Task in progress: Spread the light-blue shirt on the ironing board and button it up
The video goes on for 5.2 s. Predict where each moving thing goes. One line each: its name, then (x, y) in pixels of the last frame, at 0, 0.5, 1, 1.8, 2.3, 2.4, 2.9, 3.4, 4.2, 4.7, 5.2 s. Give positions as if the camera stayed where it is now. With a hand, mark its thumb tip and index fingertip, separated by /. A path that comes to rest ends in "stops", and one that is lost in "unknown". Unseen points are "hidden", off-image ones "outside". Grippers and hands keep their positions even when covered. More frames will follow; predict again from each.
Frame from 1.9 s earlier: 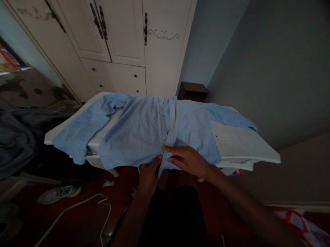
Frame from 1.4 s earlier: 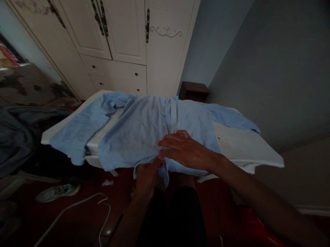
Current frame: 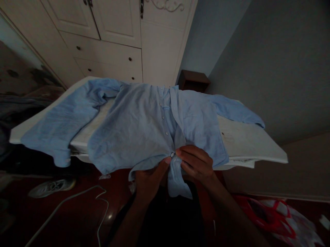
left hand: (168, 158)/(167, 155) (168, 161)/(168, 162) (155, 184)/(163, 164) (165, 149)/(172, 145) (168, 153)/(174, 153) (168, 154)/(173, 153) (169, 153)/(170, 149) (169, 152)/(172, 136) (167, 154)/(171, 145) (167, 153)/(172, 142) (167, 151)/(172, 147)
right hand: (180, 158)/(177, 157) (177, 157)/(170, 151) (175, 158)/(169, 152) (180, 155)/(173, 151) (182, 154)/(175, 150) (182, 154)/(175, 150) (180, 151)/(174, 146) (180, 151)/(174, 146) (180, 153)/(176, 148) (180, 153)/(177, 149) (182, 155)/(178, 151)

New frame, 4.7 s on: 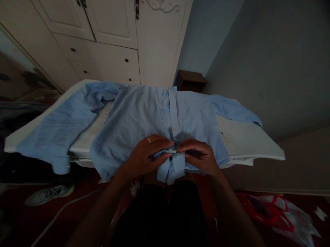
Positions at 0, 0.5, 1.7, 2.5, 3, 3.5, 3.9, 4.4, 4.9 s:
left hand: (169, 155)/(175, 144) (169, 154)/(174, 150) (170, 157)/(175, 155) (177, 168)/(173, 155) (166, 155)/(173, 152) (176, 157)/(170, 146) (169, 150)/(171, 146) (169, 149)/(172, 147) (172, 151)/(171, 148)
right hand: (183, 155)/(179, 151) (184, 157)/(181, 153) (180, 158)/(175, 152) (178, 158)/(174, 154) (178, 157)/(173, 153) (174, 147)/(172, 149) (173, 149)/(172, 151) (176, 147)/(172, 149) (176, 153)/(174, 148)

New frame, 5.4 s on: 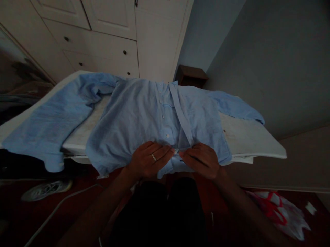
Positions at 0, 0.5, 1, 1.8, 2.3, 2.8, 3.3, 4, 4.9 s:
left hand: (168, 156)/(174, 154) (170, 160)/(175, 155) (171, 158)/(174, 156) (171, 152)/(175, 153) (169, 147)/(173, 146) (170, 144)/(174, 140) (173, 145)/(172, 136) (168, 145)/(169, 140) (171, 148)/(172, 144)
right hand: (184, 157)/(181, 158) (183, 157)/(181, 157) (182, 158)/(179, 158) (177, 152)/(175, 152) (175, 145)/(173, 145) (174, 141)/(174, 144) (174, 140)/(175, 141) (172, 145)/(169, 143) (180, 152)/(176, 150)

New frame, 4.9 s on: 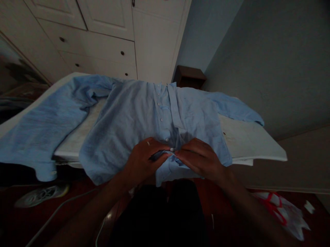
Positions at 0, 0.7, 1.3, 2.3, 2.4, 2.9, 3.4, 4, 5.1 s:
left hand: (170, 154)/(171, 149) (172, 162)/(174, 151) (170, 154)/(175, 150) (169, 146)/(169, 154) (169, 146)/(170, 153) (170, 148)/(172, 149) (165, 154)/(174, 150) (168, 159)/(176, 154) (166, 157)/(176, 156)
right hand: (180, 157)/(175, 156) (180, 160)/(178, 161) (177, 153)/(174, 149) (174, 142)/(173, 146) (174, 142)/(172, 145) (173, 141)/(173, 145) (178, 156)/(176, 155) (181, 159)/(179, 160) (178, 158)/(177, 157)

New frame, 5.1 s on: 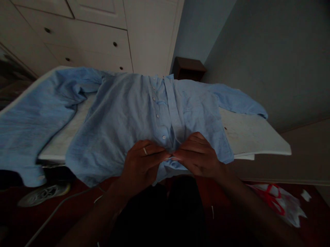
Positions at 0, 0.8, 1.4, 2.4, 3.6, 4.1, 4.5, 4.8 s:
left hand: (162, 157)/(173, 157) (168, 145)/(170, 152) (167, 163)/(170, 148) (166, 156)/(170, 155) (164, 151)/(171, 155) (163, 153)/(173, 155) (164, 155)/(174, 156) (166, 163)/(176, 155)
right hand: (175, 158)/(175, 157) (168, 159)/(176, 154) (178, 156)/(174, 153) (174, 159)/(174, 158) (175, 154)/(175, 158) (174, 155)/(178, 160) (173, 156)/(179, 161) (172, 157)/(175, 158)

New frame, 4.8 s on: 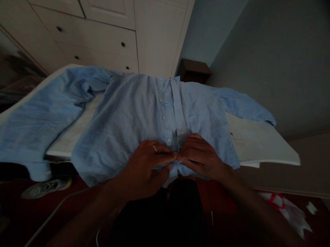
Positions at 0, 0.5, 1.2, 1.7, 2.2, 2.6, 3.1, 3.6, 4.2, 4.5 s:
left hand: (171, 166)/(182, 159) (172, 160)/(180, 157) (171, 153)/(181, 156) (170, 153)/(178, 153) (168, 160)/(181, 157) (170, 160)/(178, 159) (172, 163)/(176, 161) (172, 163)/(177, 163) (179, 165)/(178, 165) (176, 150)/(174, 155)
right hand: (177, 160)/(180, 161) (175, 158)/(178, 157) (178, 154)/(177, 152) (179, 153)/(179, 151) (185, 161)/(185, 163) (185, 160)/(188, 167) (184, 165)/(180, 163) (183, 166)/(179, 165) (181, 159)/(181, 162) (193, 160)/(191, 151)

